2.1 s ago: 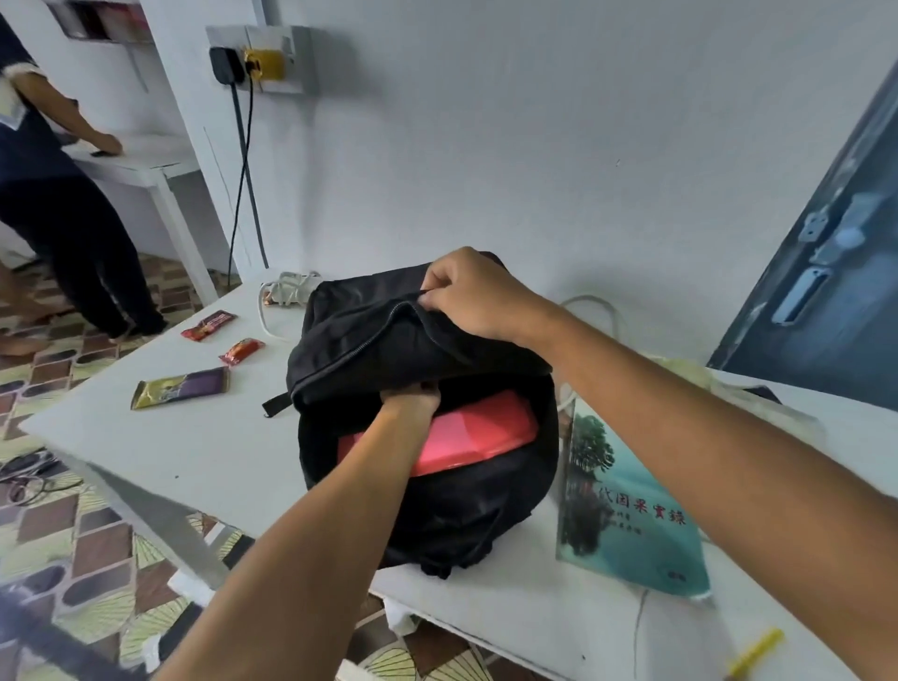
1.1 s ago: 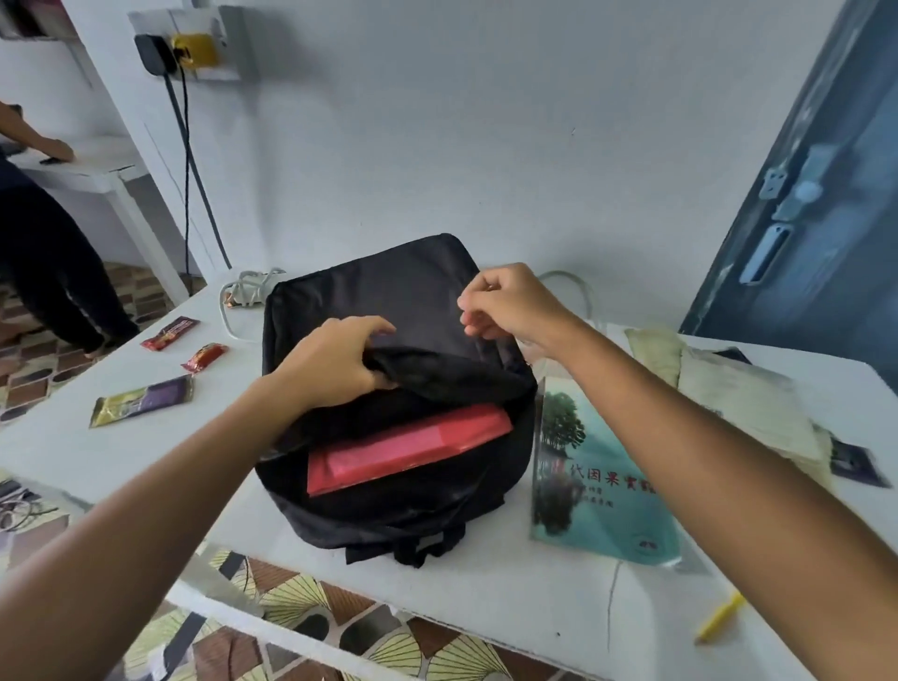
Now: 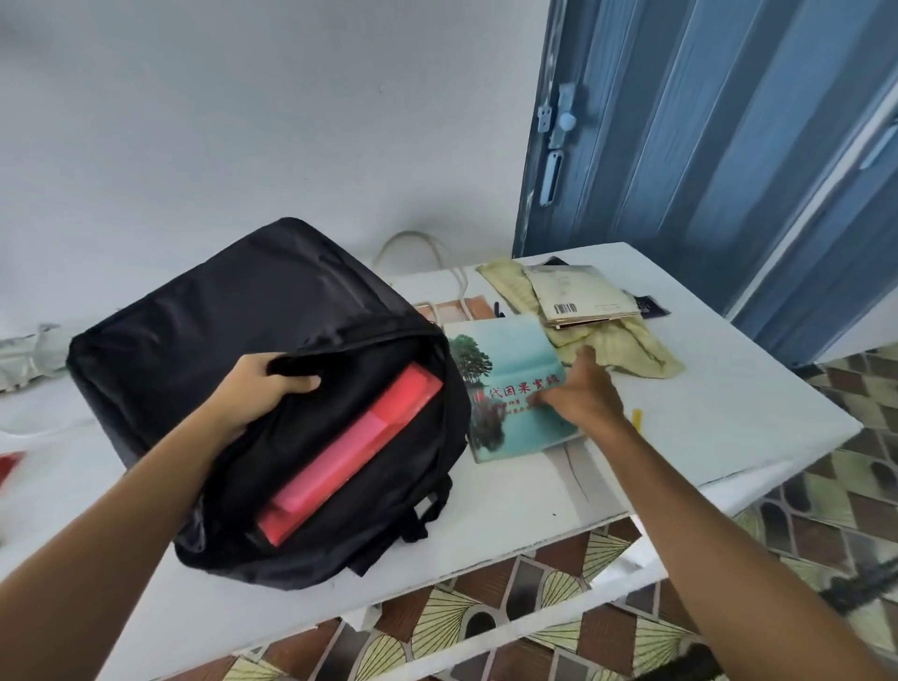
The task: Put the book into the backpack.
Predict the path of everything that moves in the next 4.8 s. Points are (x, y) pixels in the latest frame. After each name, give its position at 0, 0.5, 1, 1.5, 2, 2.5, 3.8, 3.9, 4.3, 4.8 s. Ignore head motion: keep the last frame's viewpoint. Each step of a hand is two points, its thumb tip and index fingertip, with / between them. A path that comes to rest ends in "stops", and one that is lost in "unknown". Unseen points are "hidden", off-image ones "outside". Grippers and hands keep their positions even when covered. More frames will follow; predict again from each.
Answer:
black backpack: (281, 400) (283, 404) (259, 386) (270, 389) (297, 389) (279, 391) (288, 400) (286, 399) (290, 381) (297, 400)
teal book with tree cover: (511, 386) (522, 308) (359, 452) (286, 398) (283, 394) hidden hidden hidden hidden (267, 414)
cream book with barcode: (579, 293) (579, 293) (579, 293) (579, 293) (579, 293) (579, 293) (519, 254) (470, 271) (390, 436) (342, 358)
left hand: (319, 385)/(321, 367) (305, 375)/(309, 365) (252, 257)/(249, 254) (253, 249)/(250, 254) (287, 255)/(288, 260) (343, 328)/(350, 325) (347, 363)/(361, 365) (348, 362)/(359, 364) (295, 267)/(303, 263) (286, 253)/(292, 260)
right hand: (528, 399)/(568, 371) (549, 318)/(551, 305) (407, 421)/(394, 412) (309, 328)/(317, 301) (268, 401)/(289, 387) (553, 296)/(549, 292) (553, 272)/(556, 251) (542, 281)/(528, 257) (455, 368)/(434, 339) (365, 378)/(360, 334)

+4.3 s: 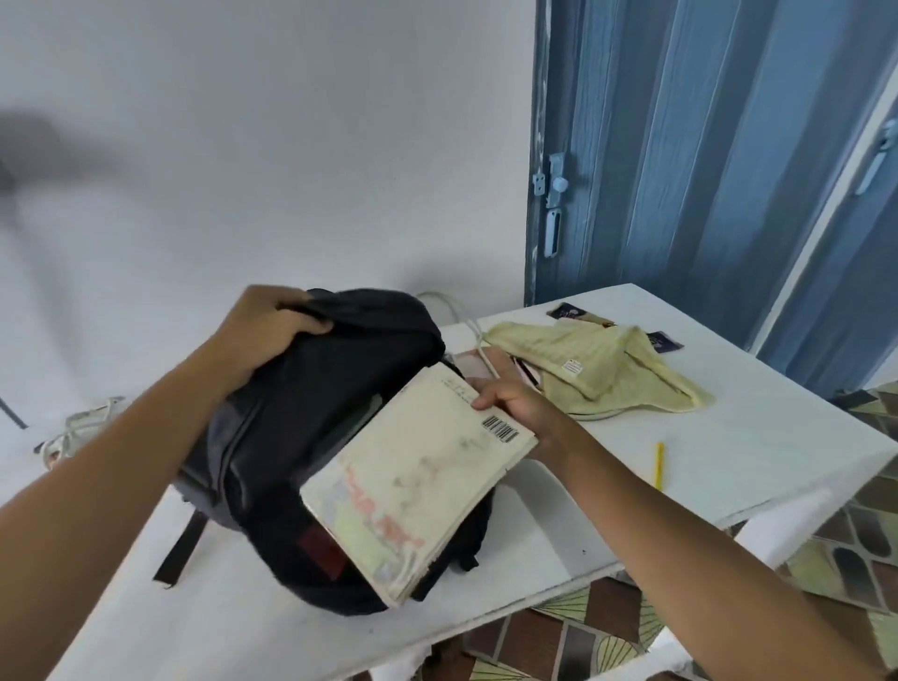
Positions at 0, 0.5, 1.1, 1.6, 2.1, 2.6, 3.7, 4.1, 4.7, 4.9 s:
black backpack: (326, 428) (322, 445) (319, 444) (320, 434) (346, 424) (360, 429) (60, 554) (119, 571) (112, 565) (112, 565)
cream book with barcode: (417, 477) (369, 408) (317, 458) hidden hidden hidden hidden hidden hidden hidden
left hand: (328, 329)/(335, 325) (321, 318)/(326, 323) (328, 341)/(332, 339) (358, 373)/(369, 366) (413, 441)/(418, 423) (239, 491)/(167, 496) outside outside (173, 486)/(144, 449) (262, 478)/(247, 447)
right hand: (472, 409)/(452, 384) (391, 425)/(385, 385) (340, 417)/(340, 415) (426, 417)/(424, 424) (468, 350)/(465, 338) (388, 358)/(403, 362) (145, 390)/(172, 404) (196, 439)/(210, 440) (357, 384)/(378, 365) (348, 377)/(358, 385)

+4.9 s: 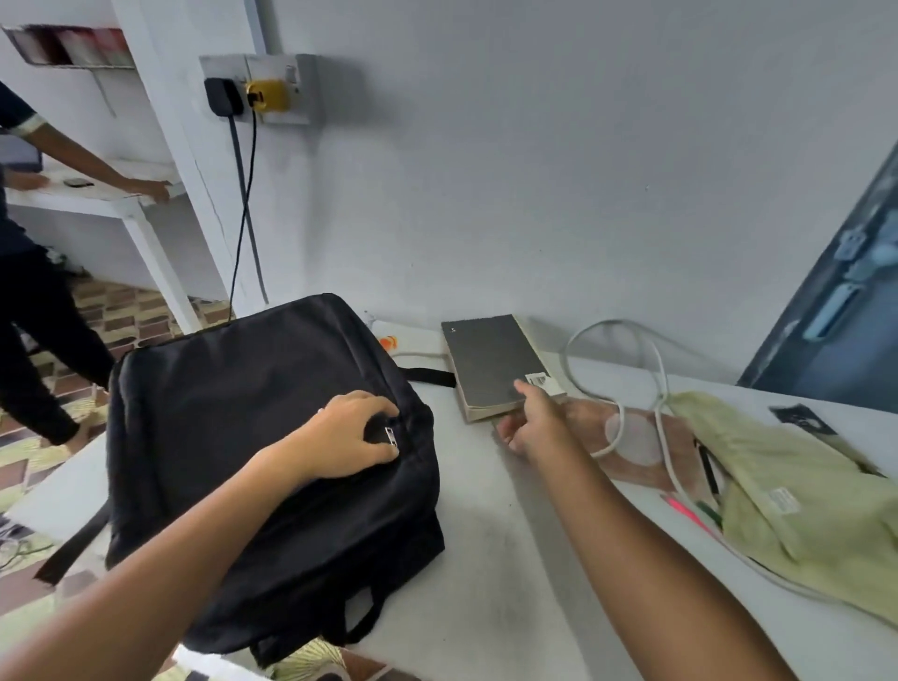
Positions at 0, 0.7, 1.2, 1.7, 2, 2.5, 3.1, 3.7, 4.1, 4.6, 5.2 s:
black backpack: (274, 463) (274, 463) (275, 481) (242, 464) (264, 456) (247, 450) (247, 453) (274, 467) (280, 465) (276, 451) (262, 438)
dark grey book: (498, 364) (503, 354) (387, 352) (359, 505) (321, 451) (282, 411) (253, 441) (277, 394) stops
roll of clear tape: hidden hidden hidden (503, 370) (503, 370) (503, 370) (503, 370) (503, 365) (418, 325) (277, 446) (214, 448)
left hand: (398, 445)/(398, 408) (353, 564)/(370, 487) (338, 553)/(338, 554) (244, 347)/(249, 362) (229, 255)/(229, 274) (241, 243)/(233, 267) (248, 271)/(243, 292) (235, 274)/(244, 291) (239, 271)/(246, 291) (242, 240)/(246, 261) (246, 232)/(247, 252)
right hand: (506, 382)/(513, 393) (481, 356)/(496, 346) (471, 370)/(449, 341) (439, 426)/(399, 398) (393, 432)/(366, 401) (269, 415)/(263, 402) (238, 469)/(264, 481) (490, 371)/(497, 369) (452, 330)/(460, 332) (318, 431)/(302, 423) (249, 429)/(245, 434)

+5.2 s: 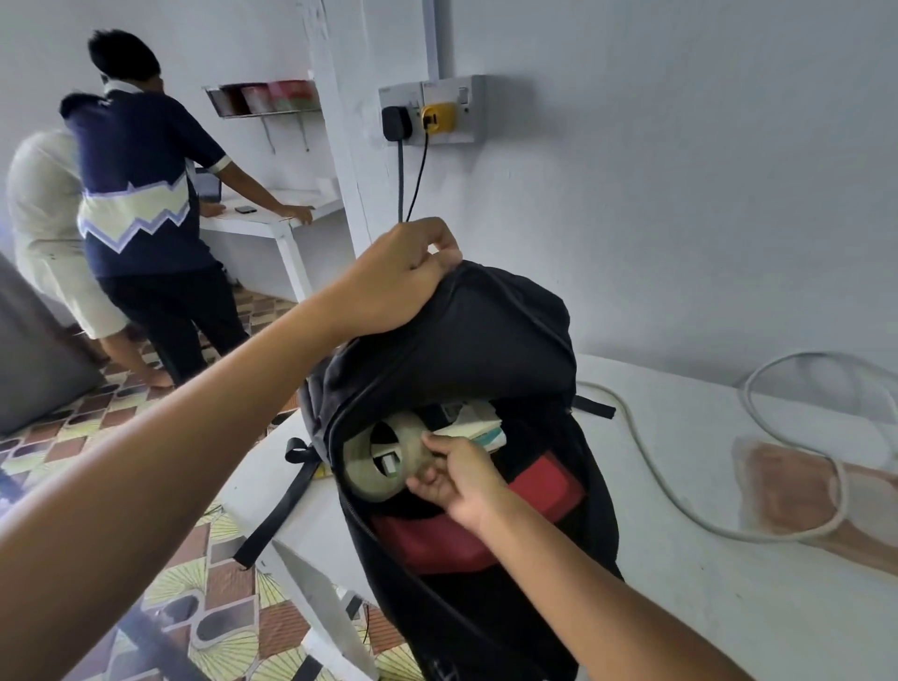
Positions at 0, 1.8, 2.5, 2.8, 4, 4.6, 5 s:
black backpack: (460, 456) (459, 435) (458, 427) (457, 451) (453, 482) (460, 490) (453, 490)
left hand: (457, 244)/(457, 264) (494, 243)/(494, 271) (483, 246)/(483, 271) (477, 272)/(480, 295) (503, 547)/(493, 565) (497, 547)/(496, 562) (356, 474)/(314, 460)

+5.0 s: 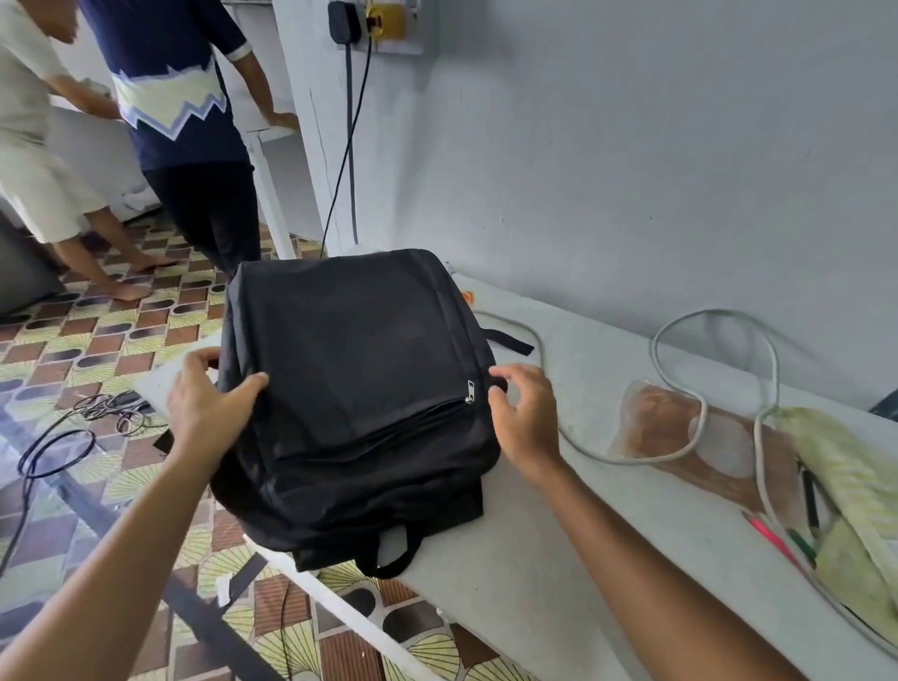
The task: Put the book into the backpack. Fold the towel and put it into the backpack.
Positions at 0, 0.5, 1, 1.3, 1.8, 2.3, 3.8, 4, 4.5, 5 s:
black backpack: (358, 400) (350, 399) (423, 353) (498, 383) (504, 385) (620, 359) stops
yellow striped towel: (853, 506) (853, 506) (853, 506) (853, 506) (853, 506) outside outside outside outside outside
left hand: (261, 376)/(223, 360) (269, 353)/(253, 344) (353, 274)/(345, 251) (447, 304)/(446, 287) (476, 332)/(447, 274) (863, 529)/(889, 505) outside outside outside outside
right hand: (494, 390)/(486, 374) (436, 355)/(442, 336) (539, 311)/(548, 288) (614, 374)/(634, 355) (606, 413)/(643, 392) outside outside outside outside outside

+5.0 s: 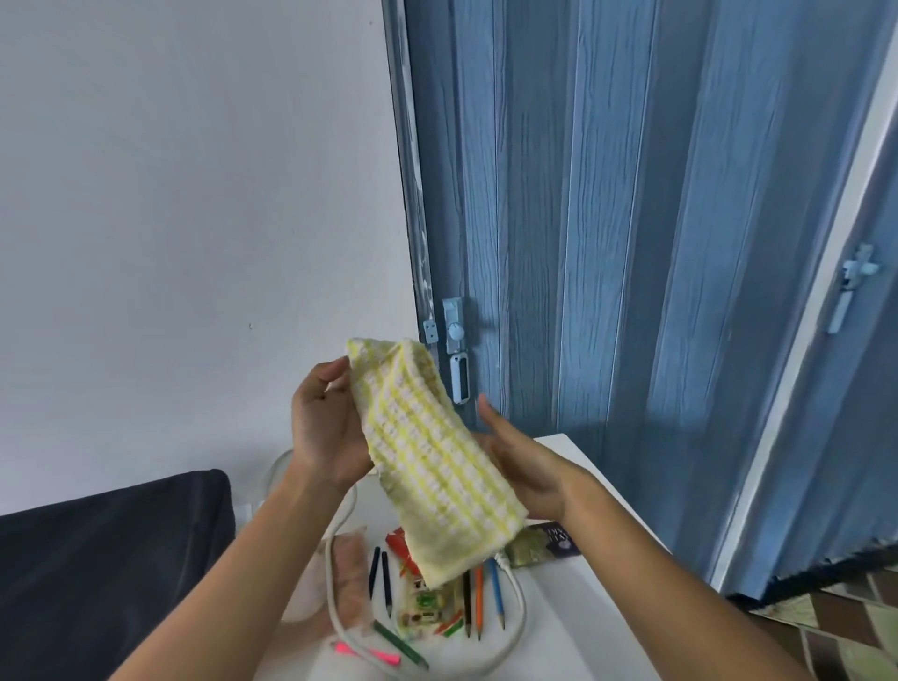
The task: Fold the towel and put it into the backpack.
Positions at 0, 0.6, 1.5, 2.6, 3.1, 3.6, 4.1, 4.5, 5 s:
yellow striped towel: (432, 456) (404, 467) (430, 468) (424, 431) (424, 369) (412, 429) (431, 464) (415, 455) (391, 520)
left hand: (361, 363)/(380, 354) (331, 378)/(347, 372) (323, 421)/(315, 400) (284, 373)/(289, 376) (253, 298)/(252, 284) (371, 308)/(397, 298) (390, 311)/(384, 304) (361, 394)/(400, 393) (370, 463)/(385, 458)
right hand: (478, 398)/(431, 439) (458, 415)/(457, 411) (511, 379)/(507, 363) (534, 339)/(540, 353) (574, 264)/(578, 252) (406, 296)/(396, 281) (410, 298)/(416, 304) (440, 321)/(449, 320) (413, 450)/(399, 475)

